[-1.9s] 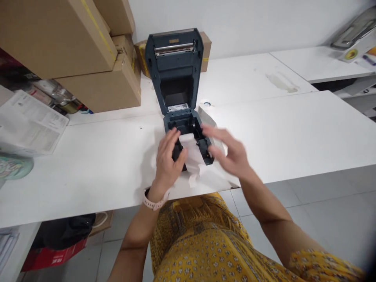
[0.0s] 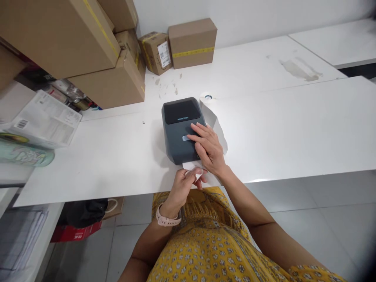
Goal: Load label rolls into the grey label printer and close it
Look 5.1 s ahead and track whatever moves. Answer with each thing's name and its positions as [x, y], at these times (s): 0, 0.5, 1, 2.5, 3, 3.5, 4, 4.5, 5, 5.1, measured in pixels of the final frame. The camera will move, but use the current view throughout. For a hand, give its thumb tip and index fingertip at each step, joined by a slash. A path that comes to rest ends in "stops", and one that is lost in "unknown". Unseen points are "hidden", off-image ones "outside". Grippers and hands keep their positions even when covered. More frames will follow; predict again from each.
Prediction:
grey label printer: [184, 131] [184, 132] [183, 133] [182, 132] [176, 121] [180, 110] [177, 105] stops
small narrow label roll: [193, 168] [193, 168] [192, 168] [192, 168] [192, 168] [192, 168] [182, 131] [182, 131] [243, 113] [236, 115]
torn paper scrap: hidden [197, 185] [144, 142] [158, 138] hidden hidden hidden hidden hidden hidden
left hand: [203, 167]/[205, 178] [198, 171]/[208, 180] [149, 140]/[147, 139] [175, 161]/[163, 145] [157, 122]/[152, 109] [174, 129]/[165, 115] [174, 130]/[165, 114] [174, 130]/[165, 115] [173, 130]/[163, 113] [172, 130]/[162, 113]
right hand: [198, 143]/[186, 138] [198, 143]/[186, 138] [197, 144]/[186, 139] [200, 144]/[191, 133] [193, 79]/[182, 55] outside/[172, 13] [183, 124]/[180, 129] [186, 133]/[177, 130] [245, 117]/[241, 110] [236, 119]/[235, 113]

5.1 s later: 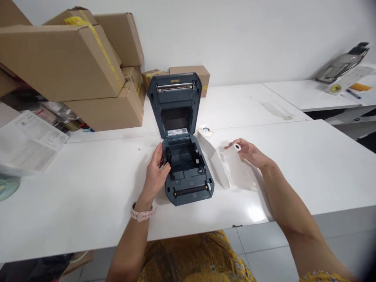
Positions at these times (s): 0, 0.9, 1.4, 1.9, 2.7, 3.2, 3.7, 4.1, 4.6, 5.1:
grey label printer: [181, 139] [181, 139] [181, 139] [181, 139] [181, 139] [181, 139] [181, 139] [181, 139] [184, 145] [186, 165]
small narrow label roll: [235, 150] [227, 153] stops
large wide label roll: [205, 134] [204, 135] [176, 157] [177, 158] [182, 156] stops
left hand: [172, 161]/[162, 143] [170, 163]/[162, 142] [169, 164]/[161, 142] [168, 164]/[160, 142] [169, 164]/[164, 143] [169, 163]/[164, 144] [171, 171]/[169, 157] [194, 212]/[200, 197] [191, 222]/[201, 214] [171, 185]/[157, 165]
right hand: [235, 154]/[232, 147] [207, 141]/[205, 128] [187, 167]/[177, 149] [178, 169]/[173, 152] [182, 208]/[174, 182] [181, 217]/[173, 186] [186, 229]/[179, 212] [224, 142]/[211, 138] [211, 108]/[185, 109] [208, 198]/[193, 183]

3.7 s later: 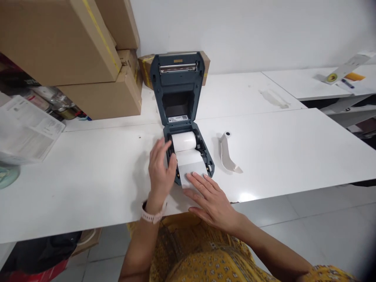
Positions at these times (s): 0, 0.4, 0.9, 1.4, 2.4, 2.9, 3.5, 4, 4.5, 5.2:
grey label printer: [182, 121] [182, 121] [186, 128] [187, 149] [188, 150] [188, 150] [188, 150] [188, 150] [186, 149] [187, 138]
large wide label roll: [184, 142] [184, 142] [184, 142] [184, 142] [184, 142] [197, 195] stops
left hand: [174, 153]/[172, 140] [196, 190]/[202, 176] [194, 198]/[203, 190] [175, 165]/[161, 147] [183, 192]/[177, 186] [201, 197]/[195, 198] [162, 184]/[169, 187] [172, 178]/[165, 160] [179, 181]/[164, 162] [158, 140]/[154, 127]
right hand: [189, 205]/[182, 191] [228, 119]/[215, 117] [218, 82]/[190, 87] [210, 176]/[196, 162] [210, 175]/[198, 165] [208, 174]/[196, 167] [193, 165]/[188, 160] [214, 168]/[203, 150] [195, 166]/[190, 159] [210, 109]/[204, 75]

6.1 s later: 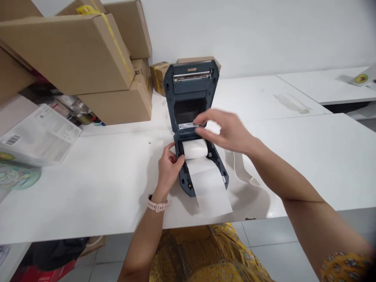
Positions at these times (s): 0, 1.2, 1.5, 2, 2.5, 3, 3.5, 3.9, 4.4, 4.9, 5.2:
small narrow label roll: [238, 163] [238, 163] [238, 163] [238, 163] [216, 160] [194, 157] [196, 160] [192, 158] [195, 159] stops
large wide label roll: [195, 149] [247, 116] [226, 131] [222, 136] stops
left hand: [182, 155]/[176, 143] [181, 157]/[169, 138] [181, 157]/[169, 138] [181, 156]/[170, 138] [181, 157]/[171, 138] [181, 158]/[173, 138] [181, 158]/[173, 139] [181, 158]/[174, 139] [184, 156]/[175, 141] [189, 154]/[178, 139] [189, 154]/[178, 139]
right hand: [197, 129]/[193, 123] [244, 125]/[245, 93] [224, 138]/[221, 115] [250, 134]/[241, 123] unknown

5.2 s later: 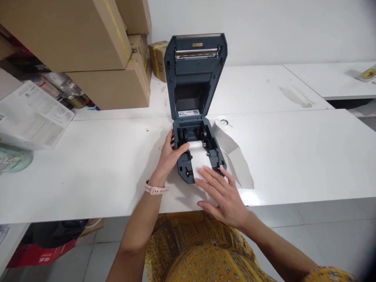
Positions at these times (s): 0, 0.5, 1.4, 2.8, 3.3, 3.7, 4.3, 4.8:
grey label printer: [193, 112] [193, 112] [196, 145] [198, 145] [198, 145] [198, 146] [203, 127] [194, 119]
small narrow label roll: [196, 147] [196, 147] [196, 147] [210, 184] [205, 186] [196, 145] stops
left hand: [188, 142]/[177, 127] [216, 195]/[217, 176] [216, 219]/[230, 210] [218, 181]/[219, 200] [204, 188]/[205, 201] [181, 179]/[175, 163] [174, 137]/[168, 123] [186, 143]/[178, 127]
right hand: [198, 200]/[193, 180] [270, 146]/[265, 124] [222, 166]/[209, 153] [229, 169]/[211, 162] [210, 169]/[204, 156] [209, 173]/[204, 155] [237, 90]/[226, 52] [214, 45]/[218, 24]

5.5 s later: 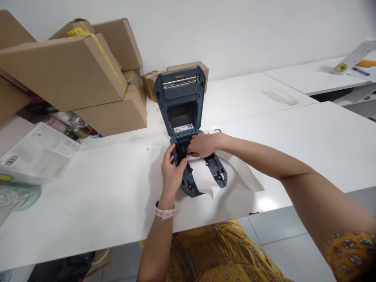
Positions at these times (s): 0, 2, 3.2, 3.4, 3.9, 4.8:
grey label printer: [187, 133] [187, 133] [187, 133] [187, 133] [187, 133] [198, 158]
small narrow label roll: [194, 157] [231, 146] stops
large wide label roll: [217, 132] [200, 138] [192, 151] [192, 151] [192, 151] [209, 192]
left hand: [184, 158]/[175, 144] [180, 161]/[169, 140] [179, 161]/[172, 141] [179, 160]/[173, 143] [209, 177]/[212, 167] [217, 218]/[228, 211]
right hand: [194, 156]/[190, 158] [207, 149]/[195, 133] [201, 200]/[189, 174] [200, 203]/[189, 176] [214, 199]/[201, 189] [226, 167]/[210, 157]

